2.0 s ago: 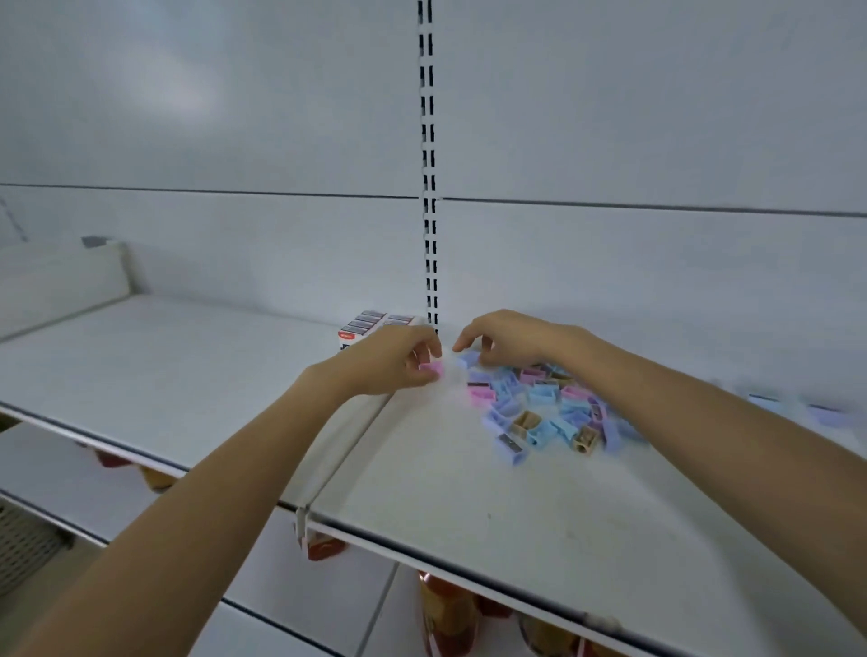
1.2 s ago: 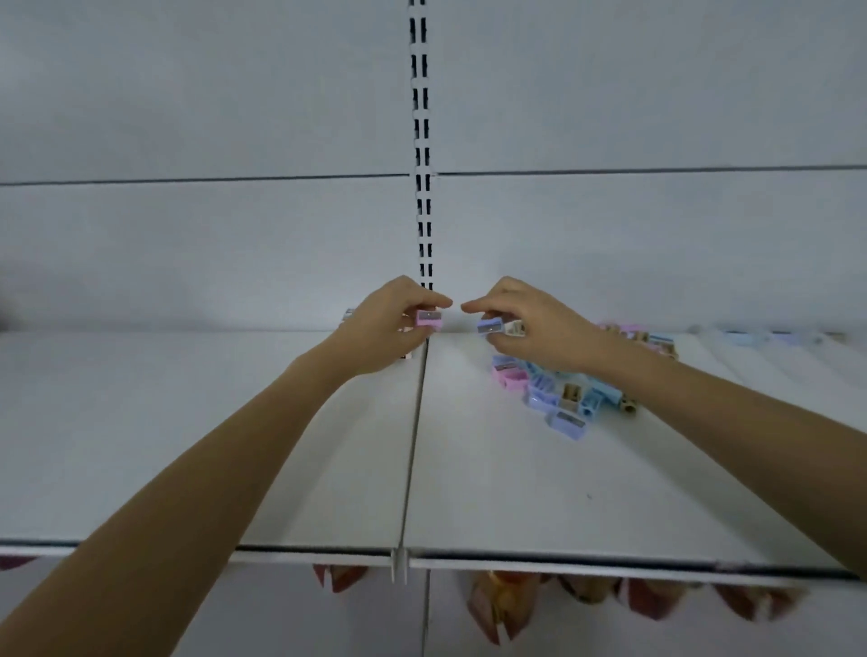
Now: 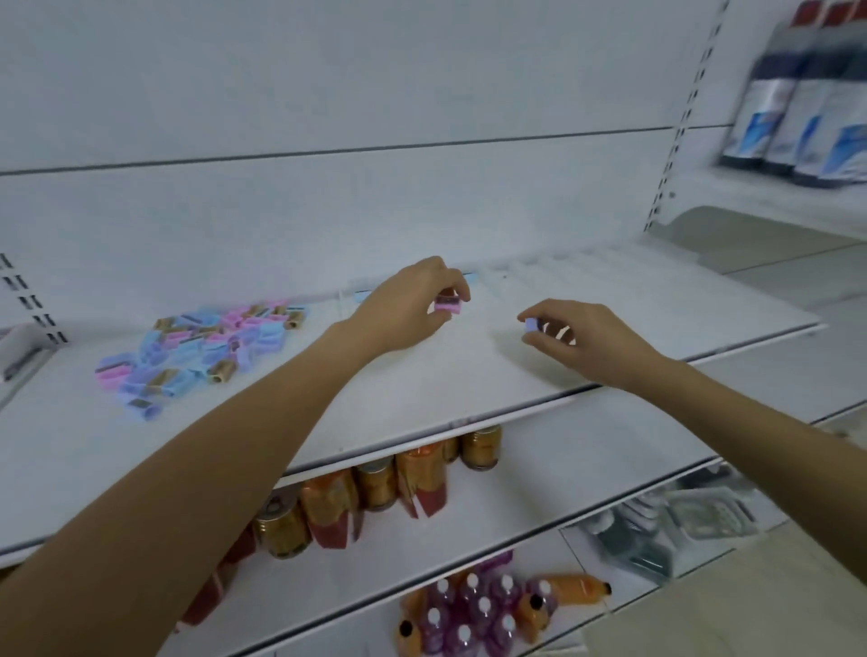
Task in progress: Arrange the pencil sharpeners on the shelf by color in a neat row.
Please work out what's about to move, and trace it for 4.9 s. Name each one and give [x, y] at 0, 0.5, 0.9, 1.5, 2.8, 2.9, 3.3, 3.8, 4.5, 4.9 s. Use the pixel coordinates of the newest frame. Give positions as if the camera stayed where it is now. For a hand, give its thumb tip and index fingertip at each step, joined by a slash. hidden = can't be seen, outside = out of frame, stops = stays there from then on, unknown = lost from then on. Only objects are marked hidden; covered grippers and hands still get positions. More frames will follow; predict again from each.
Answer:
pink pencil sharpener: [447, 305] [472, 249] [462, 253] [462, 268] [372, 307] stops
purple pencil sharpener: [531, 325] [541, 271] [508, 258] [500, 271] [497, 269] [497, 269] [497, 269] [497, 269] hidden hidden
left hand: [447, 308]/[462, 296] [476, 256]/[475, 241] [466, 252]/[469, 244] [466, 268]/[466, 264] [364, 295]/[367, 297] [361, 290]/[365, 293] [360, 292]/[366, 292] [350, 270]/[357, 266] [154, 280]/[164, 279] [121, 316]/[165, 304]
right hand: [525, 332]/[518, 324] [545, 277]/[537, 276] [505, 261]/[499, 252] [494, 264]/[495, 262] [398, 299]/[382, 296] [398, 300]/[382, 297] [401, 303]/[384, 295] [397, 295]/[387, 295] [246, 281]/[234, 278] [191, 303]/[176, 295]

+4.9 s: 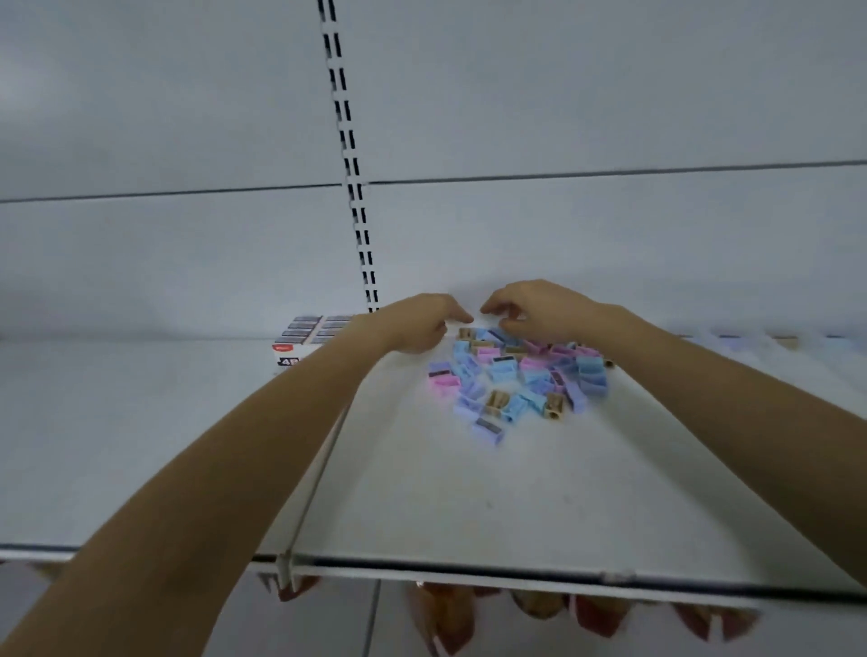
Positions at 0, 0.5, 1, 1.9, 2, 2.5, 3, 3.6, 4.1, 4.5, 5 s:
brown pencil sharpener: [466, 333] [447, 332] [426, 330] [453, 319] [472, 317] [710, 342] [803, 307] [759, 314] [742, 356] stops
light blue pencil sharpener: hidden hidden [460, 355] [508, 332] [532, 329] [821, 382] outside [836, 308] [804, 346] [794, 356] [794, 355]
left hand: [436, 321]/[466, 314] [447, 349]/[457, 341] [426, 328]/[440, 322] [459, 333]/[473, 312] [474, 330]/[493, 309] [699, 355]/[736, 338] [819, 308]/[814, 296] [771, 315]/[761, 304] [756, 351]/[734, 348] [759, 338]/[735, 347] [762, 338]/[735, 349]
right hand: [502, 320]/[482, 308] [473, 353]/[467, 351] [471, 361]/[438, 347] [510, 339]/[491, 320] [531, 339]/[511, 306] [797, 406]/[776, 370] outside [836, 318]/[805, 297] [808, 343]/[794, 336] [810, 346]/[778, 345] [823, 343]/[780, 347]

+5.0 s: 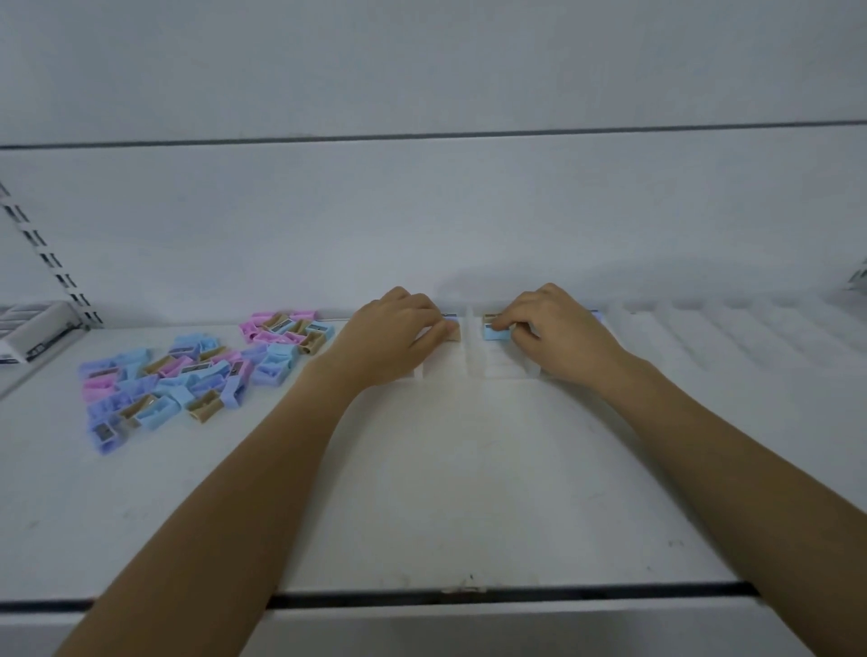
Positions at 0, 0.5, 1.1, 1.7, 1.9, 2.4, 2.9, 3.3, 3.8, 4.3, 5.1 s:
purple pencil sharpener: [95, 367] [95, 367] [95, 367] [95, 367] [95, 367] [91, 347] [14, 289] [68, 284] [270, 335] [495, 354] [550, 300]
light blue pencil sharpener: [131, 358] hidden hidden hidden hidden [117, 359] [113, 312] [153, 325] [321, 404] [605, 433] [619, 294]
left hand: [448, 319]/[447, 328] [418, 287]/[414, 290] [87, 302]/[115, 304] outside [25, 374]/[65, 362] [84, 350]/[121, 332] [42, 303]/[20, 285] [94, 300]/[92, 278] [281, 348]/[289, 336] [501, 361]/[513, 342] [560, 303]/[548, 294]
right hand: [518, 320]/[491, 324] [487, 300]/[459, 300] [223, 385]/[206, 392] [92, 404]/[86, 412] [102, 362]/[95, 368] [131, 353]/[130, 351] [114, 327]/[94, 296] [149, 334]/[142, 299] [305, 412]/[285, 395] [578, 447]/[580, 413] [628, 306]/[613, 286]

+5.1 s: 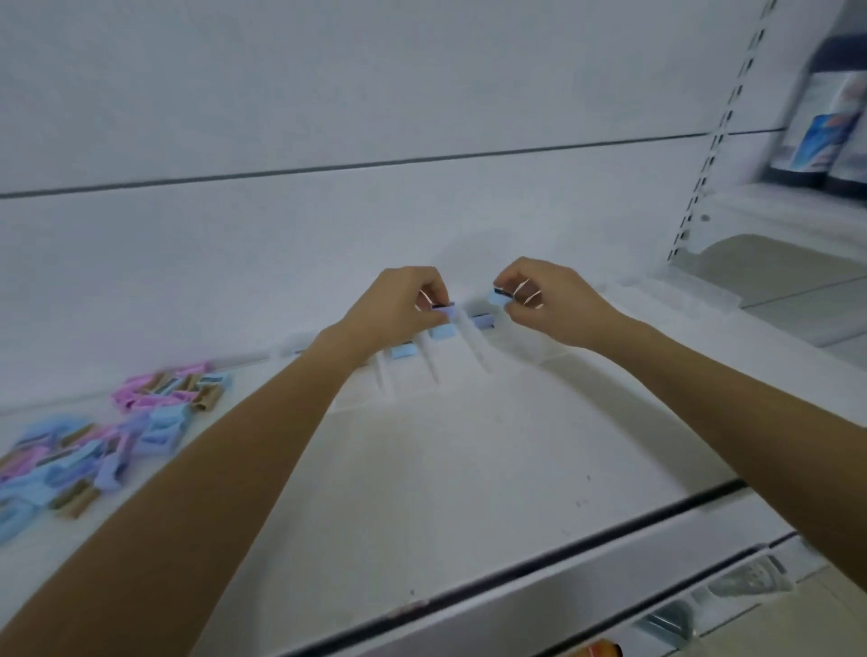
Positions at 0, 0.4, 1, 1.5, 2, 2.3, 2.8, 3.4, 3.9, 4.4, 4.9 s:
purple pencil sharpener: [444, 310] [455, 323] [456, 337] [456, 337] [451, 337] [451, 337] [451, 337] [451, 337] hidden hidden hidden
light blue pencil sharpener: [501, 295] [489, 295] [488, 331] stops
left hand: [454, 312]/[442, 305] [453, 324]/[446, 320] [459, 328]/[446, 329] [450, 326]/[448, 331] [436, 307]/[431, 303] [368, 282]/[367, 283] outside outside outside outside outside
right hand: [510, 304]/[496, 289] [499, 297]/[481, 286] [497, 321]/[486, 323] [500, 322]/[484, 321] [488, 308]/[469, 306] [434, 338]/[415, 338] [143, 448]/[118, 457] outside outside outside outside

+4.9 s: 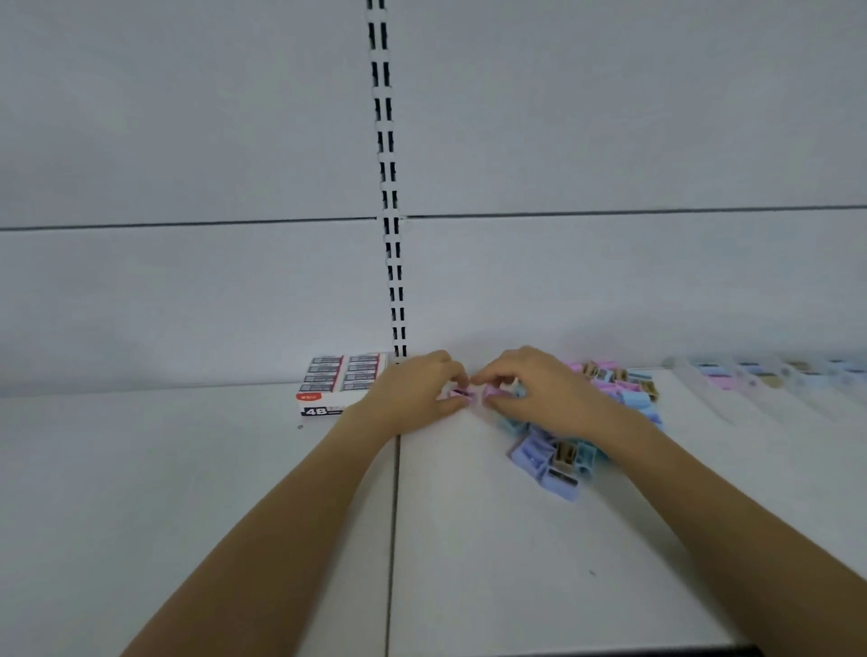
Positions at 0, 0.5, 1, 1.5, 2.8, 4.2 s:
pink pencil sharpener: [462, 393] [466, 388] [460, 372] [566, 344] [751, 369] [746, 396]
pink pencil sharpener: [494, 393] [510, 387] [519, 374] [642, 369] [766, 366] [758, 392]
left hand: [471, 393]/[467, 378] [477, 392]/[484, 369] [483, 378]/[478, 370] [592, 350]/[562, 336] [744, 364]/[735, 354] [743, 378]/[723, 371]
right hand: [482, 392]/[465, 381] [489, 401]/[487, 377] [506, 385]/[493, 368] [653, 376]/[632, 366] [787, 368]/[774, 356] [799, 374]/[762, 373]

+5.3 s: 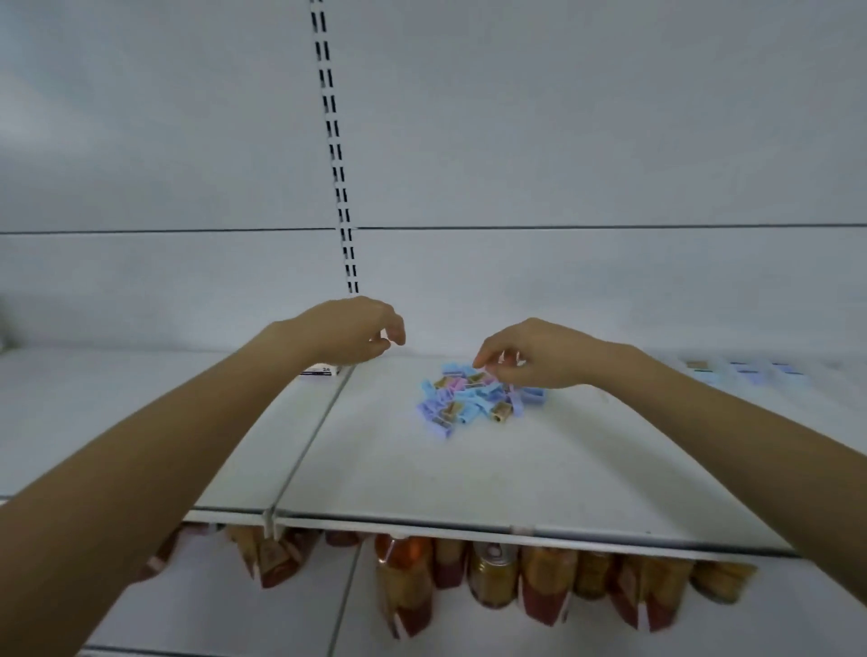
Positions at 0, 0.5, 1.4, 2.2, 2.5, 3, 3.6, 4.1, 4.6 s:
light blue pencil sharpener: [428, 387] [428, 387] [373, 352] [371, 353] [391, 358] [570, 378] [701, 354] [710, 344] [723, 377]
light blue pencil sharpener: [457, 370] [457, 370] hidden [412, 360] [453, 371] [637, 438] [818, 432] [775, 367] [764, 376]
left hand: [388, 335]/[403, 339] [403, 366]/[433, 374] [374, 360]/[386, 351] [376, 355]/[385, 340] [395, 361]/[409, 338] [572, 378]/[589, 364] [707, 362]/[711, 346] [709, 350]/[714, 333] [717, 380]/[714, 370]
right hand: [490, 368]/[474, 370] [472, 357]/[457, 356] [417, 370]/[420, 360] [409, 361]/[389, 351] [444, 381]/[434, 363] [629, 444]/[615, 423] [816, 440]/[795, 417] [780, 372]/[761, 358] [772, 376]/[753, 363]

